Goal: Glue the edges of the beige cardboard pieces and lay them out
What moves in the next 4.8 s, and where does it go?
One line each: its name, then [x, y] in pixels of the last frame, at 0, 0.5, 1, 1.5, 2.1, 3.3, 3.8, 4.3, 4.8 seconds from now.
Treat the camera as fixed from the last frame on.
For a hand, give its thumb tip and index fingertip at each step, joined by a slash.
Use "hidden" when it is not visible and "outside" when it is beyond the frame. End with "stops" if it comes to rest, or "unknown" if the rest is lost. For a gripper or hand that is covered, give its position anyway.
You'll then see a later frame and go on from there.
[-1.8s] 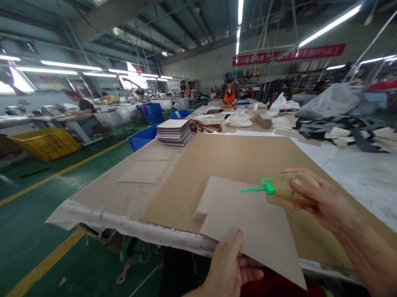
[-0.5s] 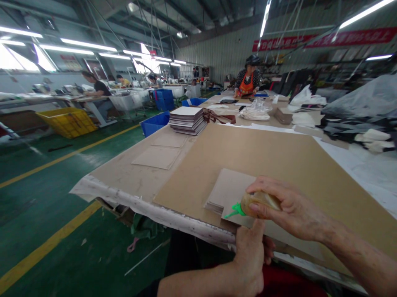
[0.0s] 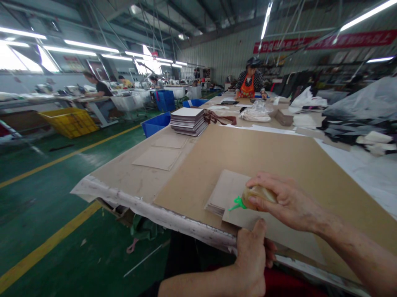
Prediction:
glue squeeze bottle with green nozzle: [257, 197] [256, 191] [255, 170] [255, 164] [245, 163] [313, 180] [333, 206] [332, 204] [381, 267]
beige cardboard piece: [273, 224] [273, 224] [271, 217] [271, 213] [259, 209] [260, 204] [263, 205] stops
left hand: [261, 219]/[264, 236] [260, 221]/[265, 237] [260, 218]/[270, 242] [260, 218]/[271, 245] [249, 215]/[259, 244] [249, 215]/[257, 241] [250, 216]/[256, 239] [251, 216]/[256, 239] [253, 217]/[256, 238]
right hand: [252, 198]/[248, 192] [251, 189]/[247, 184] [250, 170]/[249, 167] [250, 164]/[250, 162] [242, 165]/[242, 162] [307, 176]/[307, 174] [322, 204]/[316, 199] [322, 202]/[318, 196] [366, 263]/[346, 238]

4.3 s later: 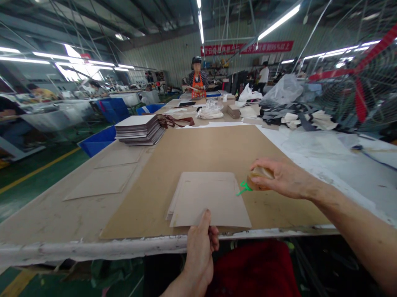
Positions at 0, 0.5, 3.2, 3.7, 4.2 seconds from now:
glue squeeze bottle with green nozzle: [259, 177] [287, 214] hidden hidden [287, 196]
beige cardboard piece: [210, 199] [209, 199] [62, 227] [56, 227] [56, 227]
left hand: [209, 211]/[216, 230] [210, 211]/[215, 229] [50, 237]/[46, 259] [162, 222]/[157, 210] [188, 213]/[195, 172]
right hand: [253, 178]/[251, 174] [279, 216]/[269, 201] unknown

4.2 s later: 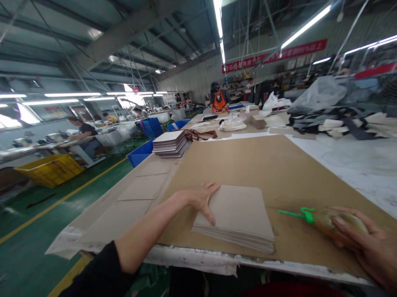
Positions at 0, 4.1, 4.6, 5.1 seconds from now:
glue squeeze bottle with green nozzle: [336, 224] [354, 228] [352, 226] [349, 224]
beige cardboard piece: [236, 210] hidden [229, 235] [231, 231]
right hand: [331, 218]/[333, 213] [360, 223]/[355, 213] [350, 221]/[352, 212] [347, 221]/[352, 212]

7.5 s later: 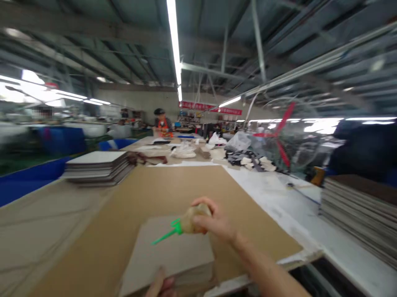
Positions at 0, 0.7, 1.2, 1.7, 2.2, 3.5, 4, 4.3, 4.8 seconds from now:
glue squeeze bottle with green nozzle: [194, 219] [171, 236] [162, 240] [156, 243] [155, 243] [168, 218] [166, 205] [168, 201] [167, 210]
beige cardboard piece: [171, 252] [182, 255] [184, 254] [184, 257] [185, 259] [183, 256] [181, 247] [180, 250] [182, 261]
left hand: [168, 248]/[175, 254] [167, 268]/[178, 279] [166, 268]/[180, 280] [168, 269]/[179, 286] [168, 271]/[178, 284] [168, 268]/[181, 287] [167, 264]/[183, 289] [165, 268]/outside [163, 282]/outside
right hand: [195, 221]/[194, 209] [169, 236]/[167, 225] [157, 241]/[156, 233] [148, 249]/[148, 241] [147, 246]/[147, 241] [163, 217]/[164, 212] [161, 206]/[162, 201] [163, 202]/[165, 197] [163, 211]/[163, 206]

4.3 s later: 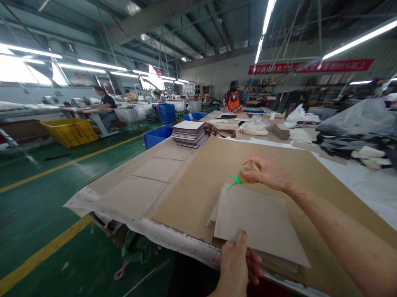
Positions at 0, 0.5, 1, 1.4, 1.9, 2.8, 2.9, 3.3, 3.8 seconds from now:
glue squeeze bottle with green nozzle: [249, 172] [248, 181] [242, 181] [243, 181] [274, 183] [336, 225] [351, 240] [331, 217] [366, 255]
beige cardboard piece: [258, 221] [259, 231] [260, 233] [258, 231] [257, 226] stops
left hand: [244, 229]/[259, 261] [242, 238]/[259, 280] [242, 236]/[258, 279] [243, 236]/[256, 273] [243, 237]/[253, 269] [246, 242]/[255, 270] [248, 242]/[256, 270] [248, 242]/[255, 268] [249, 242]/[254, 266]
right hand: [245, 171]/[244, 167] [245, 180]/[242, 175] [236, 182]/[236, 178] [239, 181]/[238, 176] [268, 185]/[268, 181] [325, 224]/[318, 216] [336, 240]/[328, 230] [321, 216]/[317, 209] [352, 254]/[338, 237]

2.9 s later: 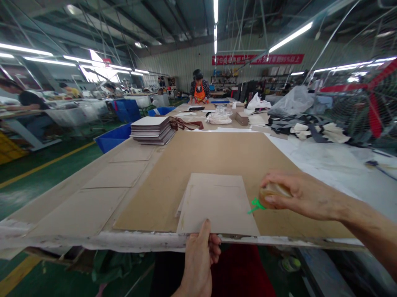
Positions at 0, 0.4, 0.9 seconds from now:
glue squeeze bottle with green nozzle: [274, 195] [265, 182] [282, 202]
right hand: [265, 197]/[262, 192] [258, 183]/[257, 178] [274, 204]/[269, 195]

